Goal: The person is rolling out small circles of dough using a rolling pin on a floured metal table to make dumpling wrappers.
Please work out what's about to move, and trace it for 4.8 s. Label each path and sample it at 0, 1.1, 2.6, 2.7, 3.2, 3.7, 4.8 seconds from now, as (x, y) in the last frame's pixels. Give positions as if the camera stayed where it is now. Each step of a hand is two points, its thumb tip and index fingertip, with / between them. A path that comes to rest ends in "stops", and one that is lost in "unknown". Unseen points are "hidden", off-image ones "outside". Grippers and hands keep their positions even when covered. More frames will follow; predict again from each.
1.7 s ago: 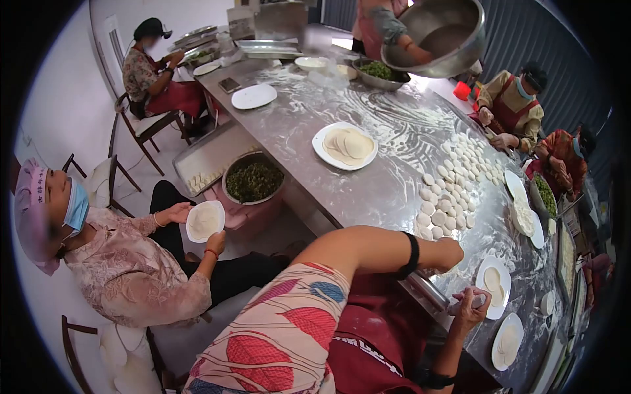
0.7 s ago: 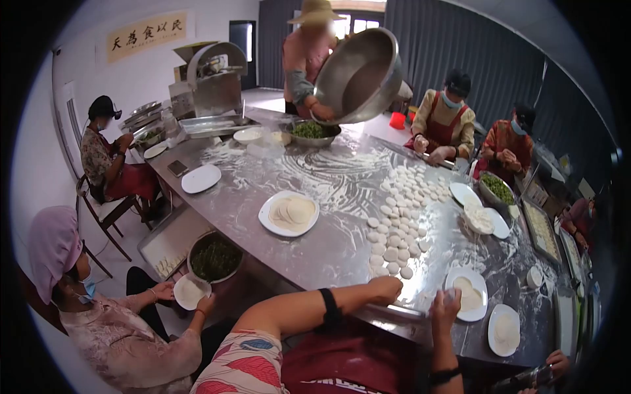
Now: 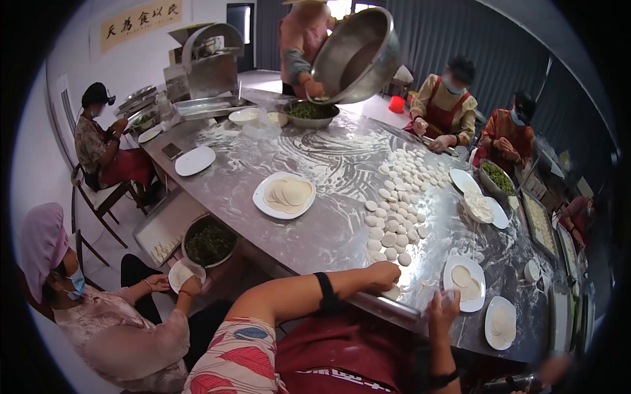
metal rolling pin with handle: (390, 306) (389, 300) (396, 291) (396, 293) (395, 297) (398, 298) (394, 316)
round dough wrapper: (391, 293) (393, 289) (400, 284) (402, 286) (400, 290) (393, 289) (463, 294)
round dough wrapper: (404, 259) (404, 259) (404, 259) (404, 259) (404, 259) (404, 259) (408, 286)
left hand: (391, 287)/(391, 283) (392, 284)/(391, 282) (401, 283)/(400, 281) (404, 284)/(402, 283) (401, 286)/(400, 284) (394, 284)/(391, 281) (410, 290)/(411, 286)
right hand: (437, 292)/(443, 293) (438, 285)/(443, 287) (437, 268)/(445, 268) (438, 270)/(446, 271) (437, 279)/(444, 280) (438, 282)/(448, 282) (432, 311)/(439, 314)

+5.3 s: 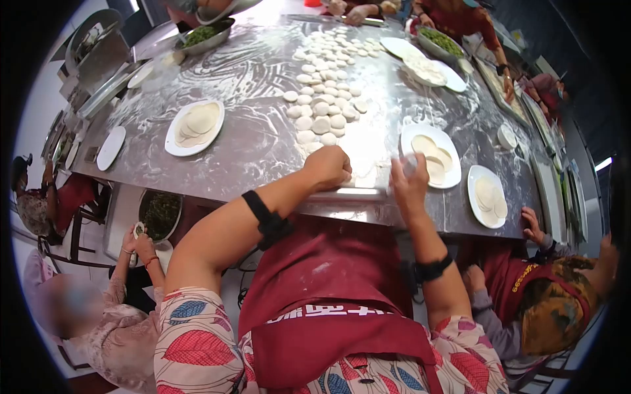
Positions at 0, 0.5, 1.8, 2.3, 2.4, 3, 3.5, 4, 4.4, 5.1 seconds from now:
metal rolling pin with handle: (345, 194) (345, 204) (344, 204) (346, 198) (347, 182) (346, 193) (345, 201) (354, 196) (367, 202) (354, 210)
round dough wrapper: (349, 180) (348, 185) (351, 183) (351, 180) (354, 170) (359, 178) (355, 182) (360, 180) (442, 140) (444, 145)
left hand: (345, 176)/(346, 171) (344, 177)/(343, 174) (344, 178)/(345, 176) (342, 179)/(341, 178) (347, 170)/(343, 169) (351, 176)/(349, 172) (351, 176)/(348, 175) (344, 178)/(339, 177) (423, 121)/(419, 119) (370, 165)/(369, 163)
right hand: (393, 161)/(403, 161) (396, 178)/(404, 178) (395, 179)/(409, 170) (396, 170)/(408, 161) (388, 146)/(399, 137) (394, 161)/(406, 154) (395, 175)/(408, 168) (398, 171)/(413, 165) (398, 192)/(415, 183) (395, 193)/(410, 185)

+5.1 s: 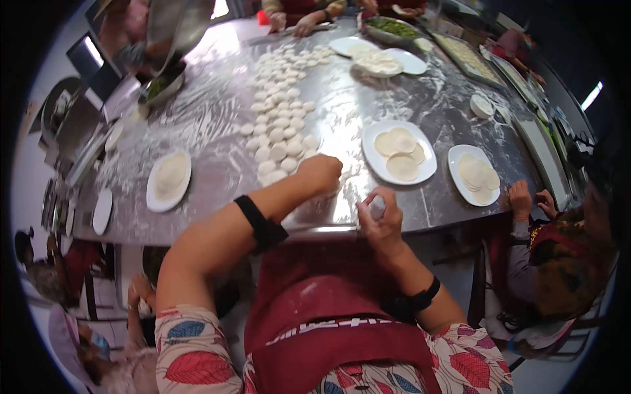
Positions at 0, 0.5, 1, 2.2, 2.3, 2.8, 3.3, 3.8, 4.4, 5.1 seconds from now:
metal rolling pin with handle: (319, 232) (314, 217) (314, 211) (311, 221) (309, 207) (308, 203) (309, 203) (306, 207) (312, 226) (313, 234)
round dough wrapper: (338, 180) (319, 202) (322, 195) (319, 205) (318, 190) (319, 189) (320, 189) (319, 189) (320, 204) (323, 199)
left hand: (333, 180)/(332, 178) (314, 203)/(314, 198) (317, 196)/(314, 193) (304, 202)/(307, 199) (308, 196)/(310, 191) (315, 192)/(311, 190) (316, 191)/(314, 191) (314, 190)/(310, 189) (313, 197)/(313, 194) (323, 190)/(321, 189)
right hand: (359, 205)/(371, 194) (349, 174)/(358, 165) (348, 164)/(356, 156) (356, 179)/(367, 172) (346, 160)/(355, 151) (343, 155)/(353, 146) (345, 159)/(356, 149) (343, 155)/(353, 146) (357, 186)/(368, 178) (361, 208)/(373, 198)

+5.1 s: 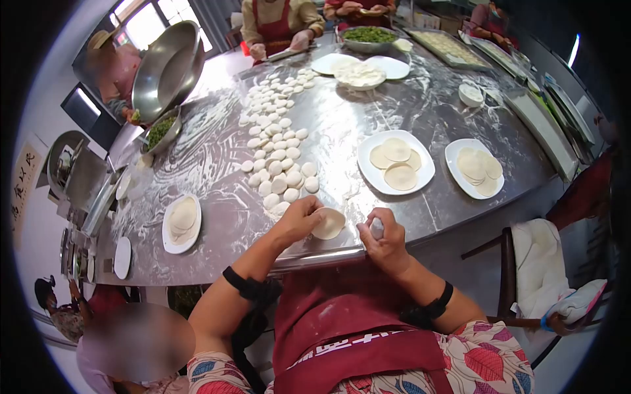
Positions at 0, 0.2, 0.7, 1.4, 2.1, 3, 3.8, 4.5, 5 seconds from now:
metal rolling pin with handle: (319, 259) (328, 251) (323, 254) (317, 253) (319, 236) (317, 233) (317, 241) (321, 246) (322, 252)
round dough wrapper: (327, 223) (362, 176) (381, 157) stops
round dough wrapper: (312, 184) (312, 184) (308, 171) (317, 228) (328, 218) (325, 217) (327, 224) (331, 225) (330, 228)
left hand: (325, 215)/(324, 213) (359, 165)/(358, 162) (314, 198)/(319, 189) (310, 228)/(310, 223) (322, 222)/(323, 217) (318, 219)/(317, 216) (315, 226)/(315, 224) stops
right hand: (362, 227)/(372, 216) (361, 223)/(370, 211) (358, 219)/(368, 209) (355, 206)/(360, 199) (343, 182)/(349, 177) (342, 181)/(347, 171) (349, 191)/(356, 182) (354, 201)/(363, 190) (359, 211)/(368, 200)

